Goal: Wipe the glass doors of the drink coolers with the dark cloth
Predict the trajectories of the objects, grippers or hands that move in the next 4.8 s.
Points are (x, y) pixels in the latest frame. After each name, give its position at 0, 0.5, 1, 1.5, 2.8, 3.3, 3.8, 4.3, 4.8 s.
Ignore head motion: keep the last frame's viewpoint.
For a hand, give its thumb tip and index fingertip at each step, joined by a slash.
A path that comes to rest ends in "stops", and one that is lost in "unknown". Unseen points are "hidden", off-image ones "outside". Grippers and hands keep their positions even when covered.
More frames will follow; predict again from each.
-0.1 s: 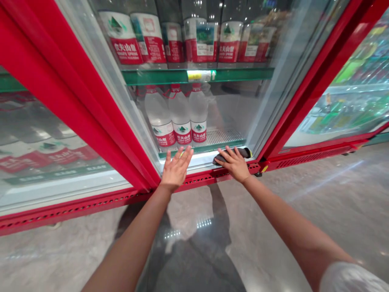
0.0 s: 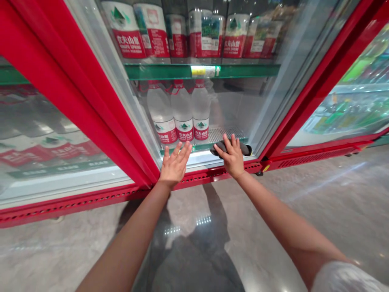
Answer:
dark cleaning cloth: (230, 148) (221, 148) (206, 160) (188, 163) (168, 167) (133, 147) (103, 126) (148, 155) (164, 175)
left hand: (183, 164)/(191, 147) (173, 167)/(177, 149) (152, 171)/(158, 153) (151, 176)/(149, 157) (135, 179)/(132, 163) (126, 178)/(117, 161) (119, 172)/(111, 153) (125, 171)/(117, 151) (141, 196)/(150, 180)
right hand: (222, 154)/(212, 148) (209, 155)/(199, 149) (196, 165)/(185, 164) (172, 169)/(160, 170) (156, 167)/(141, 166) (136, 147)/(112, 137) (108, 136)/(70, 123) (140, 161)/(126, 161) (153, 185)/(143, 186)

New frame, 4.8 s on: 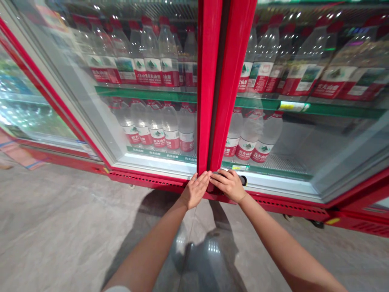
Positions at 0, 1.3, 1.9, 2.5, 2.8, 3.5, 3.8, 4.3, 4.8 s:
dark cleaning cloth: (227, 178) (240, 146) (243, 174) (236, 187) (249, 181) (257, 177) (269, 186) (276, 179) (289, 180)
left hand: (202, 188)/(212, 178) (210, 156)/(219, 136) (212, 156)/(221, 136) (208, 176)/(220, 164) (206, 177)/(219, 166) (222, 180)/(237, 171) (227, 180)/(245, 170) (236, 181)/(255, 171) (245, 180)/(263, 168)
right hand: (216, 183)/(209, 181) (231, 152)/(224, 142) (229, 173)/(222, 168) (222, 191)/(217, 188) (234, 185)/(226, 180) (245, 181)/(236, 175) (257, 188)/(247, 182) (266, 181)/(257, 173) (279, 181)/(269, 173)

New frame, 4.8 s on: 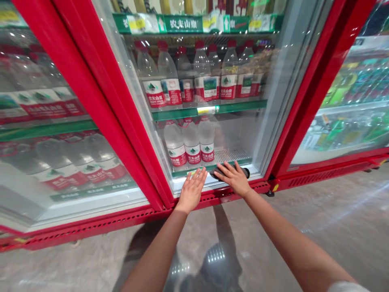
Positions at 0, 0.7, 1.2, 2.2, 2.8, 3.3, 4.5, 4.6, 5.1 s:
dark cleaning cloth: (232, 174) (246, 171) (253, 168) (268, 148) (251, 148) (243, 152) (228, 158) (229, 150) (220, 154)
left hand: (198, 188)/(207, 172) (209, 187)/(219, 172) (212, 185)/(222, 171) (217, 179)/(227, 163) (216, 174)/(224, 157) (210, 176)/(218, 159) (189, 177)/(197, 160) (186, 177)/(194, 160) (181, 179)/(184, 162)
right hand: (226, 177)/(216, 173) (246, 174)/(234, 166) (255, 172)/(259, 157) (260, 154)/(275, 142) (249, 156)/(246, 136) (239, 162)/(233, 143) (220, 164)/(212, 151) (222, 157)/(220, 137) (211, 159)/(203, 147)

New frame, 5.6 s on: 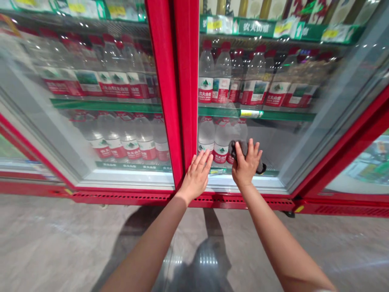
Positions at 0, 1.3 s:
dark cleaning cloth: (244, 155) (220, 155)
left hand: (204, 174)/(212, 156) (192, 170)/(196, 150)
right hand: (234, 159)/(233, 144) (211, 158)/(202, 145)

